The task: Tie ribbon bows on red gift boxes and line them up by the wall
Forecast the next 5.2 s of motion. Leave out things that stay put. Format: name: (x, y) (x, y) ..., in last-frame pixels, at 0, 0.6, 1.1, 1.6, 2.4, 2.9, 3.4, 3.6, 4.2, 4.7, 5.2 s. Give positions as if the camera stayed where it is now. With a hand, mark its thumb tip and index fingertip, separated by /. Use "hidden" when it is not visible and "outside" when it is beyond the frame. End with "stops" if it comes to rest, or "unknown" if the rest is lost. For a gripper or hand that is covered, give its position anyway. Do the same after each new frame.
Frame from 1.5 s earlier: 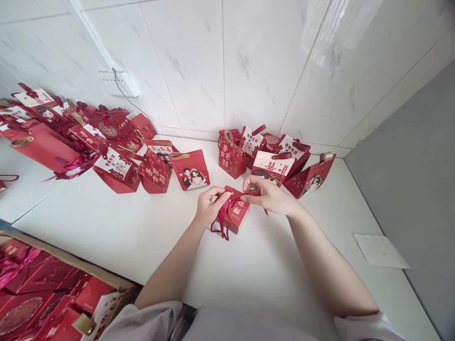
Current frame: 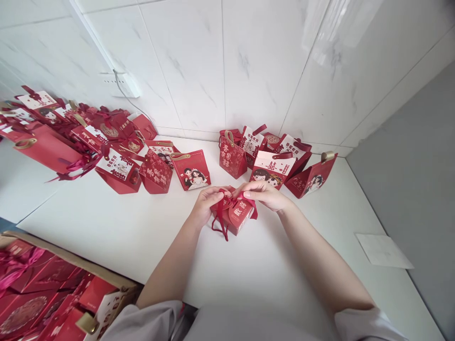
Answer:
left hand: (225, 194)/(228, 195) (222, 197)/(221, 206) (228, 202)/(226, 210) (229, 200)/(230, 209) (228, 206)/(232, 204) (227, 203)/(231, 202) (229, 206)/(229, 198) (229, 201)/(231, 195) (220, 209)/(231, 200) (230, 207)/(233, 206) (233, 201)/(230, 194)
right hand: (244, 195)/(239, 199) (247, 187)/(244, 195) (241, 193)/(242, 202) (240, 191)/(237, 198) (237, 204)/(236, 199) stops

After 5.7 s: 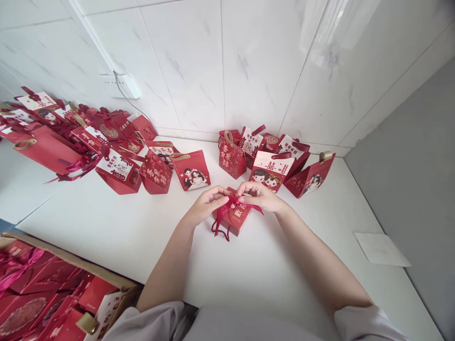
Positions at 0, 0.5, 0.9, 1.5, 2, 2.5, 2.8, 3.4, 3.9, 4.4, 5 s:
right hand: (240, 200)/(239, 199) (239, 203)/(239, 200) (239, 203)/(236, 201) (233, 205)/(229, 196) (236, 201)/(235, 200) (237, 197)/(238, 195) (236, 199)/(235, 194) (236, 202)/(237, 192) (236, 203)/(236, 194) (234, 201)/(236, 200) (234, 203)/(235, 198)

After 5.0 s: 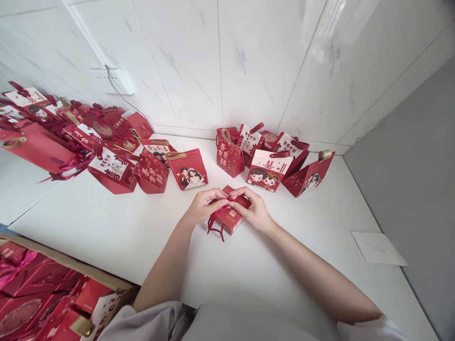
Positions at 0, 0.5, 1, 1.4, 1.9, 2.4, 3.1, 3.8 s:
left hand: (228, 202)/(228, 203) (225, 199)/(228, 202) (230, 209)/(229, 204) (228, 208)/(230, 206) (225, 203)/(234, 202) (224, 204)/(227, 207) (224, 203)/(219, 204) (225, 204)/(227, 202)
right hand: (231, 203)/(232, 198) (235, 207)/(232, 209) (237, 208)/(230, 212) (237, 204)/(233, 210) (236, 205)/(233, 210) (236, 198)/(231, 200) (231, 206)/(233, 203) (231, 207)/(233, 207)

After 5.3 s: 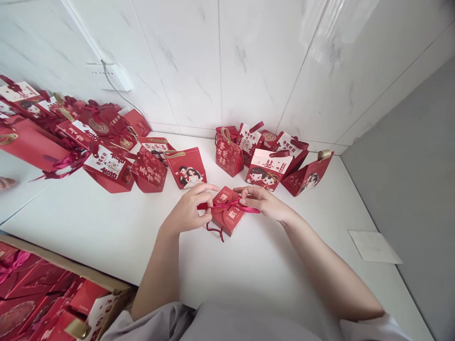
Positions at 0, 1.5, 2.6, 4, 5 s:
small red gift box with cord handles: (228, 211) (230, 210) (231, 213) (233, 214) (240, 218)
crimson satin ribbon: (228, 206) (231, 205) (235, 207) (232, 209) (239, 210)
left hand: (206, 210)/(209, 212) (223, 204)/(221, 206) (233, 205)/(234, 205) (217, 214)/(215, 226) (234, 202)/(228, 203)

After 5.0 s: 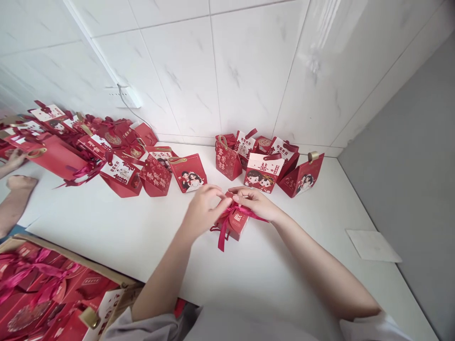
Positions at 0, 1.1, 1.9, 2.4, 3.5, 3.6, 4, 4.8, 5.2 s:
left hand: (228, 200)/(224, 202) (220, 209)/(219, 209) (224, 200)/(218, 212) (226, 200)/(218, 211) (227, 199)/(220, 212) (225, 197)/(225, 209) (223, 194)/(232, 201) (223, 196)/(227, 207) (227, 199)/(220, 213)
right hand: (233, 197)/(241, 208) (243, 199)/(246, 194) (247, 206)/(249, 211) (248, 206)/(259, 214) (255, 216)/(271, 225) (258, 213)/(265, 218) (242, 193)/(238, 201) (240, 200)/(243, 208) (241, 199)/(246, 209)

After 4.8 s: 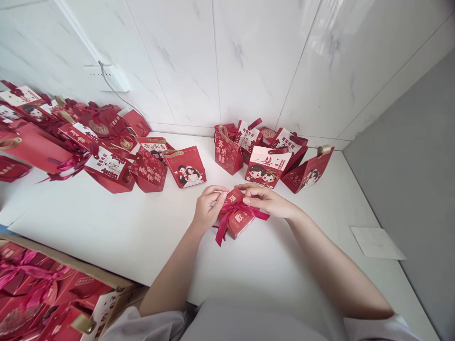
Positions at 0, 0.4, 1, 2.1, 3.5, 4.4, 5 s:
small red gift box with cord handles: (236, 212) (237, 212) (238, 212) (241, 211) (246, 216) (237, 208) (236, 208)
crimson satin ribbon: (235, 207) (236, 206) (236, 206) (241, 202) (246, 208) (238, 202) (239, 202)
left hand: (225, 194)/(229, 205) (229, 197)/(221, 212) (227, 197)/(218, 211) (244, 204)/(237, 199) (231, 211)/(229, 220) (218, 205)/(212, 213) (219, 204)/(214, 208)
right hand: (244, 199)/(247, 207) (245, 199)/(249, 209) (249, 197)/(253, 209) (247, 192)/(254, 204) (252, 201)/(253, 207) (253, 196)/(256, 204) (252, 193)/(257, 202)

